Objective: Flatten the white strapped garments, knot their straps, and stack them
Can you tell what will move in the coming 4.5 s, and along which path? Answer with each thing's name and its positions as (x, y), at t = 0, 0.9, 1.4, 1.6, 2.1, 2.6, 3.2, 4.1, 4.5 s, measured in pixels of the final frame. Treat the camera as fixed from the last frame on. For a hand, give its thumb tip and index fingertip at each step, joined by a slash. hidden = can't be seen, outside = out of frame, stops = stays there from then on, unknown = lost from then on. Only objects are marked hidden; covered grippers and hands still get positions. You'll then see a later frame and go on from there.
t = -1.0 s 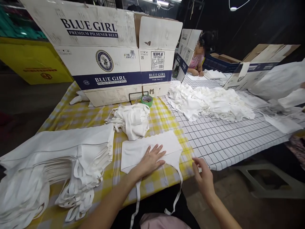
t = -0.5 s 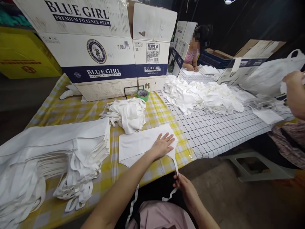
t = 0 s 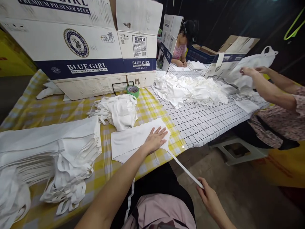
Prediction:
right hand: (198, 186)/(196, 181) (185, 154)/(182, 154) (178, 149)/(175, 148) (178, 146)/(175, 148) (169, 136)/(169, 139) (161, 137)/(158, 138) stops

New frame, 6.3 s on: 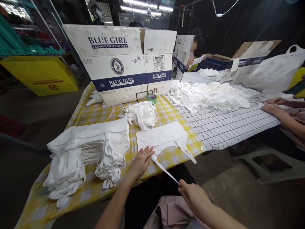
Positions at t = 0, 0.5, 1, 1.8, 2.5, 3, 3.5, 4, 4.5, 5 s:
left hand: (150, 157)/(156, 152) (149, 158)/(155, 152) (152, 161)/(157, 153) (167, 151)/(167, 159) (156, 148)/(154, 139) (155, 150)/(157, 147) (154, 149)/(155, 143) (154, 144)/(156, 144) stops
right hand: (182, 188)/(181, 192) (203, 185)/(205, 193) (209, 158)/(199, 159) (163, 142)/(160, 149) (161, 141)/(162, 147) (159, 148)/(157, 151) (160, 145)/(160, 149) (162, 142)/(161, 146) (160, 140)/(159, 143) (159, 140)/(158, 142)

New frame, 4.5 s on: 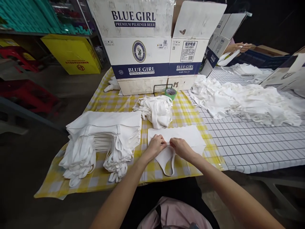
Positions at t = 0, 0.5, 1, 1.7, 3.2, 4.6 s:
left hand: (168, 145)/(168, 145) (168, 145)/(168, 146) (166, 146)/(167, 148) (164, 138)/(165, 138) (172, 127)/(171, 129) (171, 127)/(170, 129)
right hand: (173, 144)/(171, 146) (172, 143)/(170, 145) (170, 147)/(168, 147) (180, 138)/(177, 138) (183, 128)/(184, 130) (186, 130)/(185, 123)

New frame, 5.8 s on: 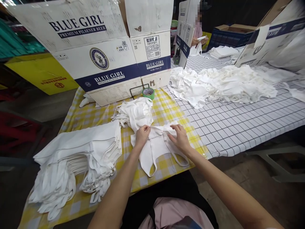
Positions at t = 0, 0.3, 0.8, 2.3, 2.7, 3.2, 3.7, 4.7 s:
white strapped garment: (159, 142) (159, 143) (159, 143) (157, 146) (157, 146) (158, 145) (159, 148) (150, 140)
left hand: (150, 128)/(150, 130) (150, 128)/(150, 130) (150, 128)/(151, 130) (132, 157)/(135, 148) (130, 158)/(133, 154) (131, 137)/(131, 138) (131, 143)/(128, 137) (95, 154)/(99, 153)
right hand: (170, 134)/(170, 128) (166, 139)/(162, 135) (166, 138)/(163, 134) (183, 138)/(181, 138) (185, 136)/(183, 137) (176, 125)/(177, 125) (177, 128)/(177, 128) (185, 116)/(186, 116)

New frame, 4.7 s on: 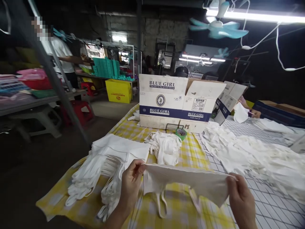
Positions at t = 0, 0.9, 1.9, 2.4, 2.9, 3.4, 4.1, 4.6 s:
white strapped garment: (185, 182) (120, 153) (121, 150) stops
white strapped garment: hidden (164, 149) (166, 148) (163, 146) (173, 217) (179, 210) (171, 200) (172, 205)
left hand: (145, 166)/(144, 166) (102, 132)/(107, 127) (120, 140)/(120, 135) (154, 167)/(158, 165) (156, 183)/(158, 184) (160, 193)/(158, 185) (158, 174)/(171, 180) unknown
right hand: (227, 177)/(226, 178) (146, 145)/(145, 150) (160, 153)/(161, 147) (166, 158)/(166, 162) (190, 197)/(187, 202) (195, 192)/(194, 198) (174, 208)/(171, 195) (202, 190)/(201, 188)

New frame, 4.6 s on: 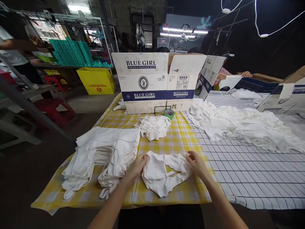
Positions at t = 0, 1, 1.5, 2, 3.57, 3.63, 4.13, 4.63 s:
white strapped garment: (164, 172) (164, 176) (162, 170) (158, 175) (171, 177) (172, 177) (188, 156) (183, 173)
right hand: (187, 155)/(187, 154) (193, 159)/(195, 165) (221, 144)/(218, 145) (181, 170)/(180, 163) (191, 162)/(193, 162) (190, 163)/(192, 165) (234, 159)/(235, 162) (238, 150)/(243, 154)

